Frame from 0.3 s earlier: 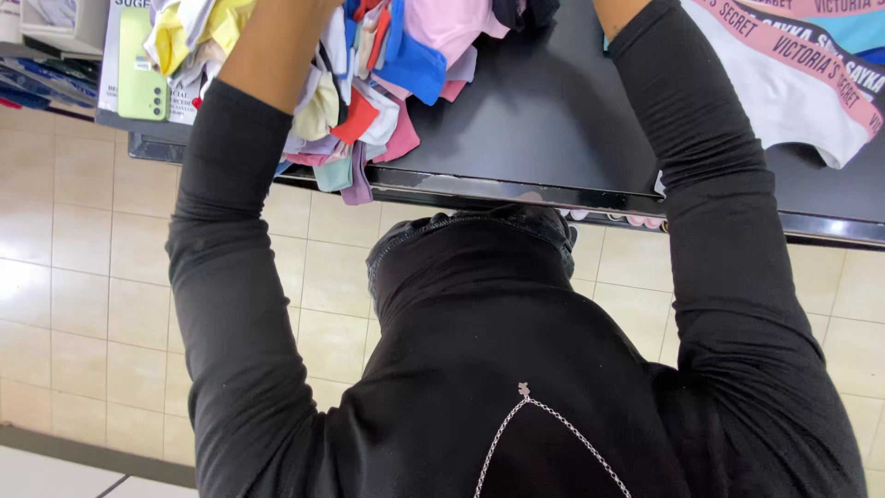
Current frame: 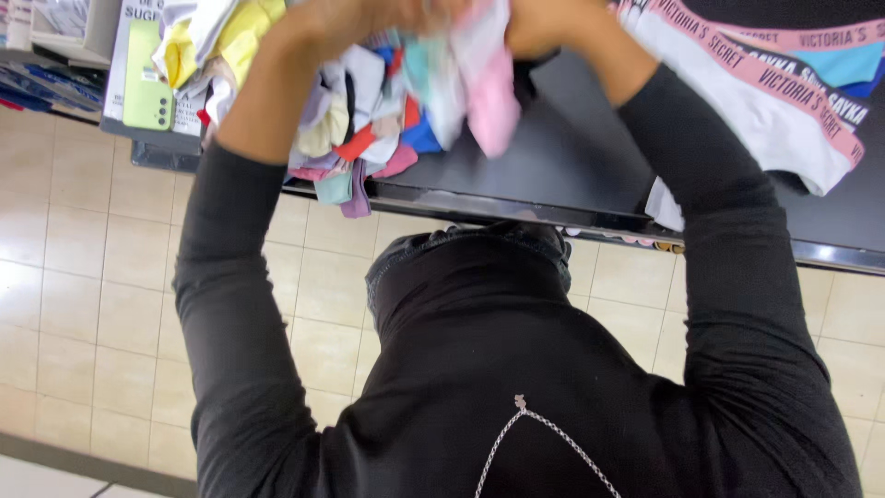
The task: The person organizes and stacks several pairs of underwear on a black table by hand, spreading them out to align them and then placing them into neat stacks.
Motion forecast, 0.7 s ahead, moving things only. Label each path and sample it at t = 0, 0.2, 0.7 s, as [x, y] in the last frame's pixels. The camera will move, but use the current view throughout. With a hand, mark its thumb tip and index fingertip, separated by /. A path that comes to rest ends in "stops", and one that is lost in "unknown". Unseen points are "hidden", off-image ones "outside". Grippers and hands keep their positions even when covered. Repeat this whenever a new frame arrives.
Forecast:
bunch of pink, mint and multicolored underwear: [463, 72] [479, 140] [489, 115]
left hand: [431, 45]/[461, 47] [468, 190]/[478, 167] [592, 192]/[594, 148]
right hand: [461, 82]/[457, 61] [511, 115]/[441, 90] [713, 138]/[753, 75]

